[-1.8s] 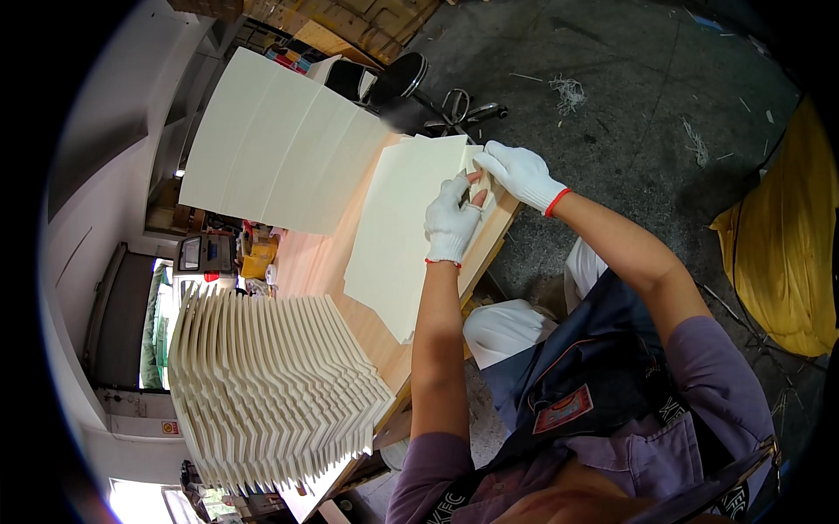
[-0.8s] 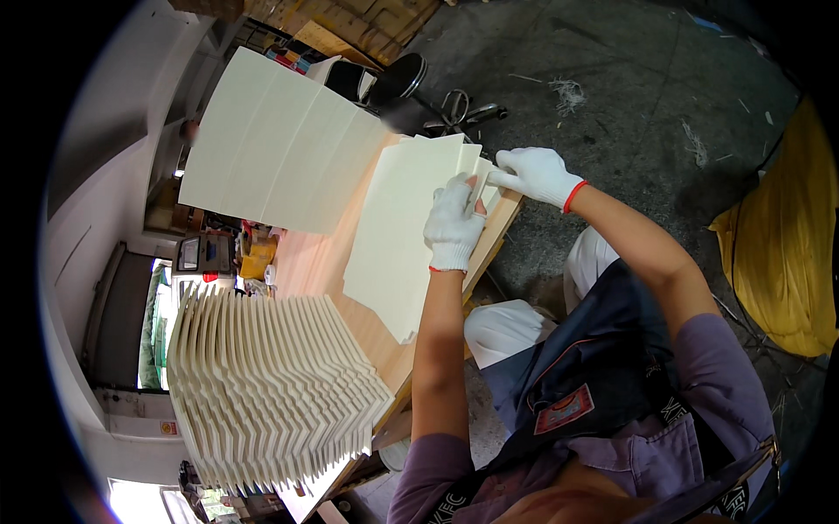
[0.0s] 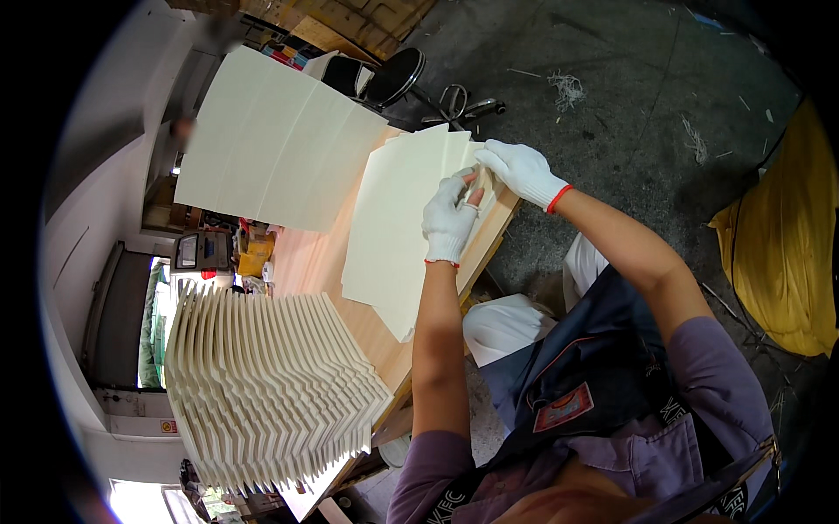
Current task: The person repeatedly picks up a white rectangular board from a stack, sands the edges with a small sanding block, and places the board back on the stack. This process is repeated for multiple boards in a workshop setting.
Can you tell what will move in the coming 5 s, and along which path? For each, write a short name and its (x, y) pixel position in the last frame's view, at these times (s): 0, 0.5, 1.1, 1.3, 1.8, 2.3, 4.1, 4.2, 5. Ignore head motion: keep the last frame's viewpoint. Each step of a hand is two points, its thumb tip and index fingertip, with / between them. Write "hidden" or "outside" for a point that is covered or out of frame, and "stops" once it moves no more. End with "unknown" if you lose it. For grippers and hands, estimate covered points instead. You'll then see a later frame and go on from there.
fanned bunch of white sheets: (401, 227) (401, 227) (402, 227) (401, 226) (402, 226) (397, 230) (130, 398) (136, 396) (173, 411)
left hand: (477, 191)/(471, 175) (479, 194)/(472, 176) (481, 192)/(475, 175) (479, 192)/(475, 176) (478, 193)/(475, 176) (468, 195)/(454, 169) (147, 428)/(146, 428) (151, 425)/(150, 424) (169, 429)/(170, 422)
right hand: (481, 155)/(483, 156) (481, 157)/(486, 155) (481, 157)/(490, 159) (481, 157)/(490, 159) (481, 156)/(492, 160) (460, 164)/(452, 172) (445, 278)/(427, 280) (445, 277)/(428, 280) (459, 263)/(452, 273)

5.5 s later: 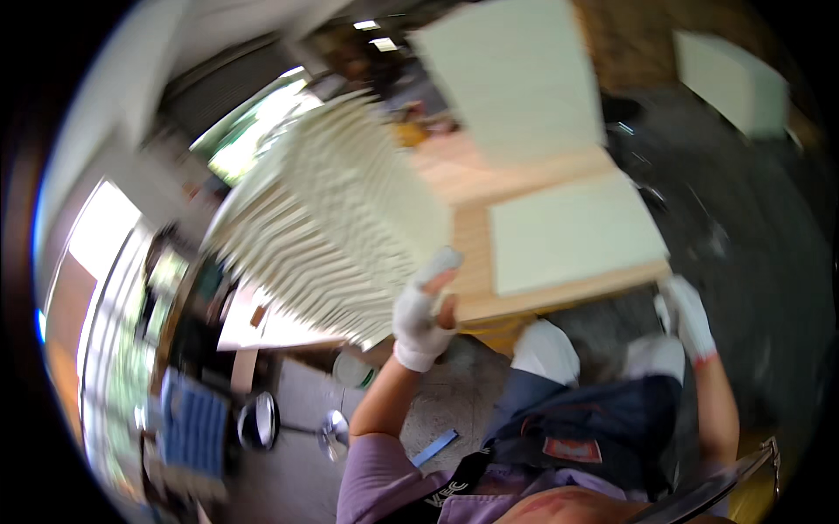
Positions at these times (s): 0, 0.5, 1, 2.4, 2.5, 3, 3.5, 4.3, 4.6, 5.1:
left hand: (450, 296)/(443, 262) (617, 266)/(622, 249) (624, 247)/(631, 239) (627, 246)/(634, 234) (627, 252)/(633, 240) (628, 246)/(635, 238) (629, 258)/(640, 241) stops
right hand: (670, 279)/(660, 284) (656, 251)/(666, 259) (654, 228)/(652, 241) (651, 234)/(650, 237) (652, 235)/(651, 237) (652, 232)/(653, 238) (661, 234)/(661, 241) (655, 235)/(651, 240) stops

